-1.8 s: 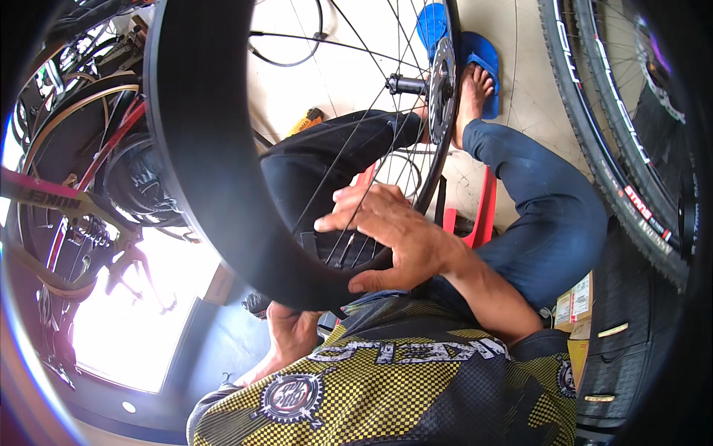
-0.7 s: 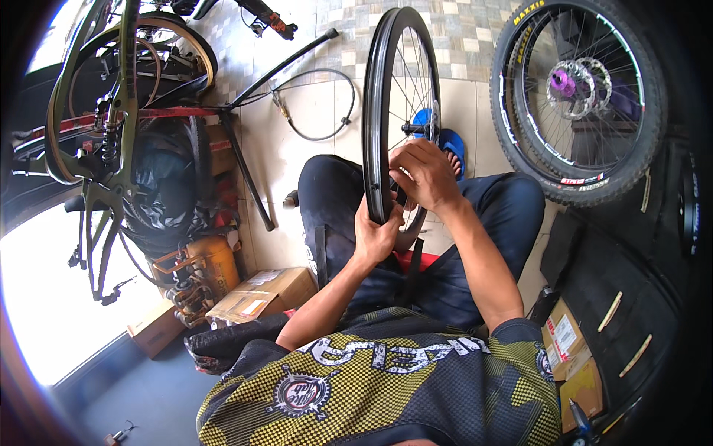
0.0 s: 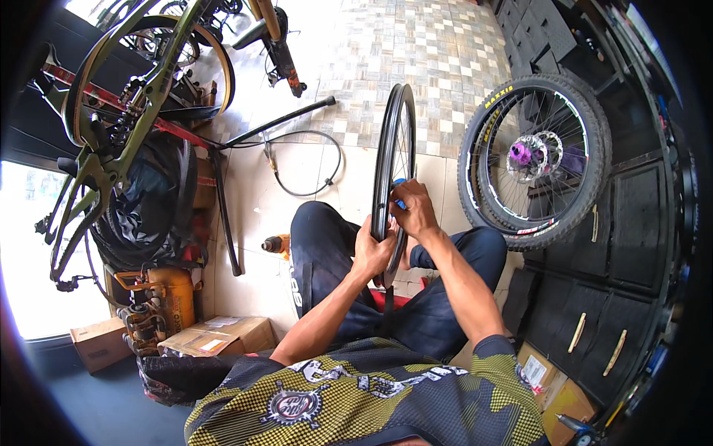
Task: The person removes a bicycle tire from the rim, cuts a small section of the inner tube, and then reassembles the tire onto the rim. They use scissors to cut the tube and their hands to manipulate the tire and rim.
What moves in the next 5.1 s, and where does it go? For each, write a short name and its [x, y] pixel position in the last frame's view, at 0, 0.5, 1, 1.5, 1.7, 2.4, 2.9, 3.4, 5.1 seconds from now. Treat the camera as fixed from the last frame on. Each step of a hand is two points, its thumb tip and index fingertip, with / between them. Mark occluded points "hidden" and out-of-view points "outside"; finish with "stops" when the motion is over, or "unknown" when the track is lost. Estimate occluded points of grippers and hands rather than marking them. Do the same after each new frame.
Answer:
black spoked bicycle wheel without tire: [394, 178] [400, 181] [404, 189] [409, 187] [407, 183] [389, 193] [398, 182] [367, 86] [466, 134]
black bicycle tire with tan sidewalls: [150, 84] [150, 84] [150, 84] [150, 84] [150, 84] [163, 73] [142, 80] [76, 49] hidden
left hand: [392, 230]/[388, 222] [400, 227]/[393, 224] [408, 226]/[399, 224] [415, 234]/[402, 219] [415, 243]/[399, 219] [95, 112]/[72, 112] [64, 105]/[53, 108] unknown
right hand: [390, 204]/[393, 200] [399, 203]/[400, 189] [473, 242]/[495, 224] [480, 231]/[484, 237] [473, 228]/[481, 239] [371, 210]/[412, 165] [408, 179]/[426, 151] [395, 93]/[387, 57] [493, 147]/[509, 102]

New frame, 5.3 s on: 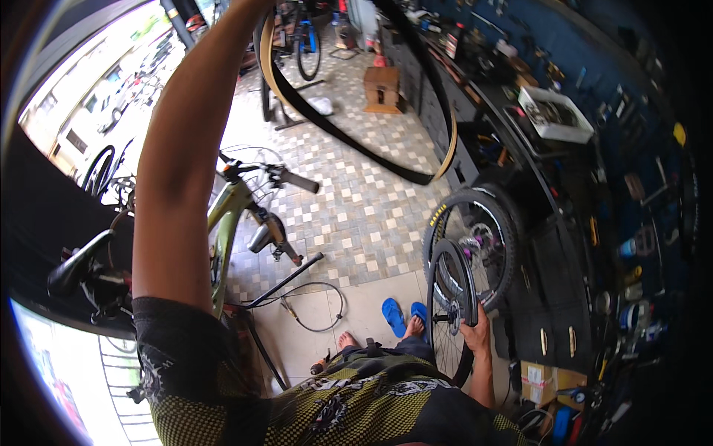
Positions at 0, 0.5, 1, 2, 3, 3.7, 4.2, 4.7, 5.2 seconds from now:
black spoked bicycle wheel without tire: [452, 314] [472, 312] [426, 262] [414, 317] [413, 337] stops
black bicycle tire with tan sidewalls: [356, 78] [390, 200] [371, 230] [371, 281] [389, 287] [482, 298] [527, 306] [551, 283] [543, 294]
left hand: outside [418, 105]/[403, 116] [376, 210]/[370, 215] [374, 277]/[362, 268] [404, 261]/[402, 250] [575, 267]/[584, 253] [414, 285]/[394, 269] [453, 277]/[450, 264] [463, 278]/[456, 267]
right hand: [463, 325]/[469, 300] [483, 328]/[485, 301] [437, 281]/[441, 259] [413, 323]/[422, 303] [416, 361]/[442, 319] [569, 330]/[604, 298] [628, 307]/[639, 289] [633, 292]/[646, 275] [644, 279]/[652, 264]

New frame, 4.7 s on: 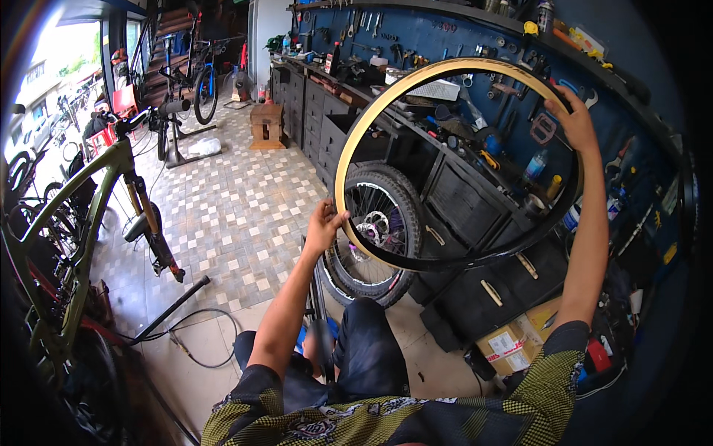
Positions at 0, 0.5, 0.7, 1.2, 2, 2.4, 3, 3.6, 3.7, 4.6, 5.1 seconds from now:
black bicycle tire with tan sidewalls: [459, 164] [459, 189] [451, 184] [436, 183] [444, 193] [435, 194] [424, 186] [472, 202] [473, 206] [431, 231] [391, 239]
left hand: [346, 213]/[340, 204] [353, 188]/[343, 182] [350, 163]/[337, 155] [353, 143]/[332, 137] [358, 184]/[336, 149] [401, 105]/[390, 84] [356, 75]/[338, 72] [335, 173]/[329, 170] [339, 191]/[331, 190] [372, 150]/[367, 140] [343, 142]/[336, 136]
right hand: [544, 101]/[548, 90] [562, 131]/[565, 128] [564, 129]/[564, 130] [554, 139]/[553, 143] [490, 144]/[495, 127] [503, 152]/[512, 110] [488, 283]/[487, 273] [578, 205]/[577, 190] [573, 200]/[573, 184] [519, 253]/[552, 214] [477, 299]/[460, 273]

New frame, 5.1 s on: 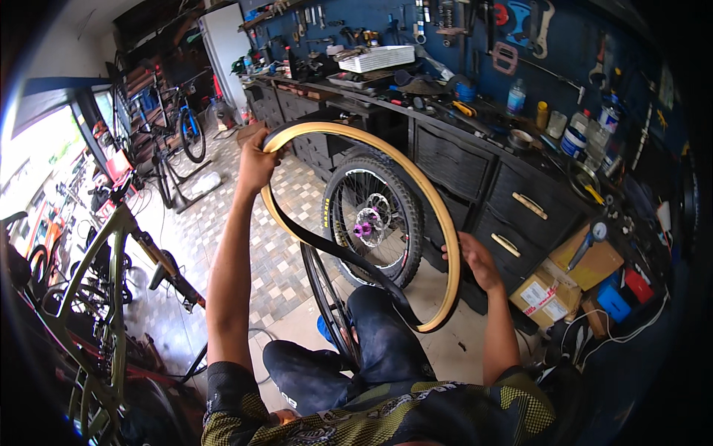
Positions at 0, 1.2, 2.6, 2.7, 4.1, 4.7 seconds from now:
black bicycle tire with tan sidewalls: [360, 221] [414, 210] [417, 209] [421, 213] [383, 163] [471, 135]
left hand: [289, 144]/[282, 141] [314, 221]/[305, 212] [321, 177]/[319, 165] [316, 188]/[317, 176] [258, 267]/[285, 245] [358, 210]/[370, 209]
right hand: [470, 259]/[451, 235] [477, 175]/[476, 146] [518, 205]/[523, 196] [516, 204]/[524, 191] [439, 15]/outside outside

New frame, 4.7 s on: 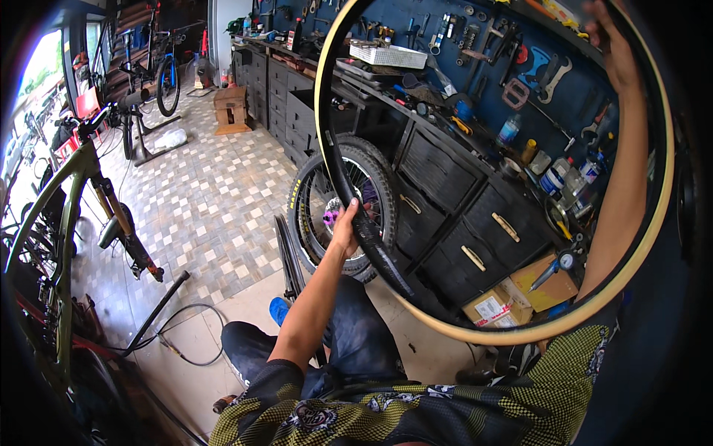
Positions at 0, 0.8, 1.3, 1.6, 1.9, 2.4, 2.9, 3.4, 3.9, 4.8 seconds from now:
black bicycle tire with tan sidewalls: [496, 156] [409, 152] [405, 161] [403, 157] [416, 155] [421, 126] [387, 174] [376, 201] [415, 173] [418, 178]
left hand: [348, 198]/[355, 199] [291, 195]/[283, 192] [291, 206]/[284, 199] [292, 200]/[285, 192] [311, 183]/[299, 174] [303, 131]/[301, 129] [251, 116]/[252, 132] [234, 158]/[240, 173] [271, 180]/[276, 191] [295, 216]/[293, 209]
right hand: [587, 9]/outside [530, 160]/[531, 145] [522, 170]/[523, 157] [521, 172]/[522, 160] [524, 186]/[527, 177] [536, 170]/[536, 163] [521, 118]/[515, 119] [489, 125]/[484, 133] [517, 101]/[510, 98] [541, 148]/[531, 133]

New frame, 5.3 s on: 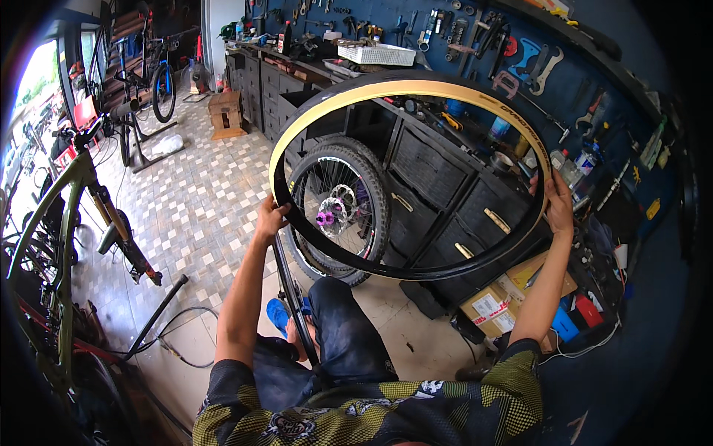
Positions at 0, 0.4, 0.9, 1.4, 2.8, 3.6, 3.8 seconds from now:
black bicycle tire with tan sidewalls: [410, 175] [411, 177] [414, 180] [403, 186] [426, 181] [369, 149] [379, 144]
left hand: [289, 205]/[285, 196] [292, 198]/[287, 190] [322, 185]/[302, 172] [330, 163]/[294, 157] [329, 178]/[313, 161] [332, 4]/[359, 13] [296, 20]/[325, 22]
right hand: [549, 178]/[540, 163] [548, 190]/[539, 180] [550, 198]/[542, 194] [537, 191]/[531, 187] [535, 132]/[534, 119] [415, 264]/[419, 248] [455, 237]/[459, 231]

